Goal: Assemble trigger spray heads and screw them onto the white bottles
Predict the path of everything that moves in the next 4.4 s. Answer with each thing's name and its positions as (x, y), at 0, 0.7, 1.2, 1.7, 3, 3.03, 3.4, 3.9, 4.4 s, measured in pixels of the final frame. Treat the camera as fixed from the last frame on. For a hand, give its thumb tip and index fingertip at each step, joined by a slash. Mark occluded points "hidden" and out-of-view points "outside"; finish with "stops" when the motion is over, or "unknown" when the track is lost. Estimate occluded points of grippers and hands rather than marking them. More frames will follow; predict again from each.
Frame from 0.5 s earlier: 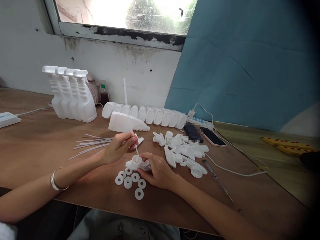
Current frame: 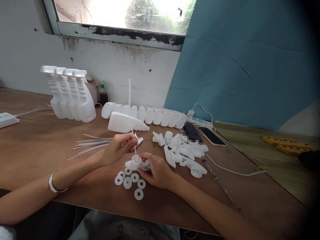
thin white dip tube: (130, 118) (131, 119) (136, 119) (134, 118) (125, 117) (123, 118) (107, 142) (242, 74) hidden
white trigger spray head: (137, 164) (137, 164) (138, 164) (137, 165) (142, 159) (143, 159) (161, 143) (258, 128) (197, 134)
left hand: (136, 139)/(135, 148) (138, 142)/(136, 149) (140, 152)/(135, 155) (141, 158)/(134, 160) (139, 149)/(137, 151) (139, 148)/(137, 150) (136, 142)/(137, 137) (111, 121)/(102, 114) (115, 128)/(109, 123)
right hand: (139, 169)/(139, 158) (139, 170)/(139, 159) (139, 170)/(139, 159) (139, 170)/(139, 159) (141, 165)/(149, 148) (142, 164)/(150, 147) (166, 137)/(161, 138) (267, 124)/(256, 119) (196, 128)/(197, 128)

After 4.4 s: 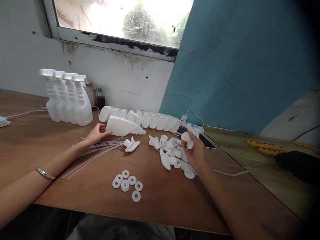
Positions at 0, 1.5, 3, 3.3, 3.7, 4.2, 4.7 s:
white trigger spray head: (190, 137) (202, 137) (170, 152) (170, 153) (161, 158) (168, 150) (167, 152)
white plastic bottle: (124, 127) (111, 110) (131, 132) (130, 134) (126, 139) (130, 134) (132, 135)
left hand: (113, 132)/(106, 126) (93, 115)/(96, 115) (112, 129)/(115, 126) (106, 120)/(115, 126) (110, 125)/(112, 126) (112, 133)/(111, 120) (109, 126)/(110, 127)
right hand: (189, 132)/(189, 133) (199, 131)/(200, 133) (157, 152)/(163, 147) (157, 153)/(162, 147) (152, 160)/(155, 153) (160, 146)/(160, 147) (156, 151)/(161, 149)

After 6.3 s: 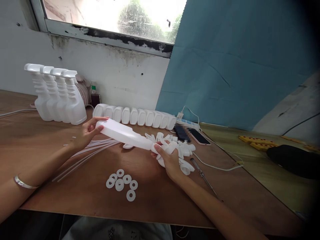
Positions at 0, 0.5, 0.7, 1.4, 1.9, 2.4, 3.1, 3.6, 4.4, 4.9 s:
left hand: (105, 127)/(107, 120) (106, 130)/(108, 114) (107, 133)/(106, 112) (108, 133)/(105, 121) (108, 129)/(100, 122) (105, 129)/(100, 119) (98, 119)/(94, 126) (101, 124)/(102, 113) (103, 126)/(99, 112) (100, 123)/(99, 117)

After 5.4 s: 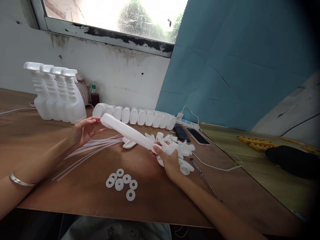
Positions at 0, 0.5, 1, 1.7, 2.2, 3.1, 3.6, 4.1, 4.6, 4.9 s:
white trigger spray head: (165, 149) (163, 151) (164, 151) (164, 151) (164, 150) (162, 151) (163, 150) (160, 154) stops
left hand: (96, 121)/(99, 120) (102, 121)/(98, 121) (104, 127)/(102, 117) (106, 133)/(106, 116) (109, 134)/(108, 120) (106, 129)/(101, 120) (107, 133)/(103, 121) (102, 122)/(104, 117) (105, 126)/(102, 120) (97, 119)/(95, 123)
right hand: (154, 145)/(156, 144) (152, 148)/(154, 146) (152, 147)/(155, 146) (153, 147)/(156, 145) (153, 147)/(156, 145) (151, 149)/(154, 146) (153, 146)/(156, 145) (151, 152)/(154, 148) (149, 156)/(153, 150) (149, 155)/(152, 150)

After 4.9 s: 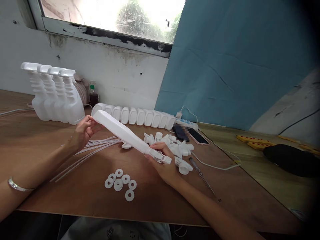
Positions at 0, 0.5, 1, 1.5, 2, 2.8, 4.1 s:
white trigger spray head: (158, 156) (156, 157) (156, 157) (162, 152) (161, 152) (160, 152) (164, 148)
left hand: (96, 120)/(94, 123) (92, 115)/(99, 115) (97, 120)/(99, 120) (101, 126)/(98, 116) (100, 124)/(102, 117) (99, 121)/(99, 119) (108, 135)/(106, 122)
right hand: (147, 155)/(151, 150) (146, 157)/(149, 152) (146, 158)/(149, 152) (151, 149)/(155, 148) (149, 151)/(154, 149) (148, 152)/(152, 149) (153, 144)/(155, 144)

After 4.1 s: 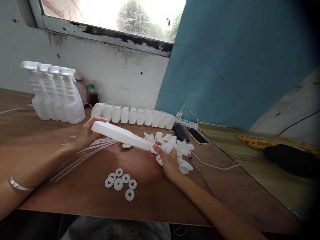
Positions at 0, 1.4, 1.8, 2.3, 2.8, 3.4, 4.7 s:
white trigger spray head: (164, 147) (165, 147) (163, 148) (163, 148) (162, 148) (164, 148) (159, 154)
left hand: (109, 134)/(107, 121) (104, 133)/(106, 119) (103, 131)/(96, 122) (95, 116)/(91, 124) (102, 126)/(101, 118) (104, 131)/(103, 120) (98, 118)/(103, 120)
right hand: (154, 144)/(156, 144) (155, 143)/(157, 143) (153, 145)/(155, 144) (151, 146)/(155, 144) (151, 146)/(155, 144) (154, 144)/(156, 143) (148, 154)/(152, 151)

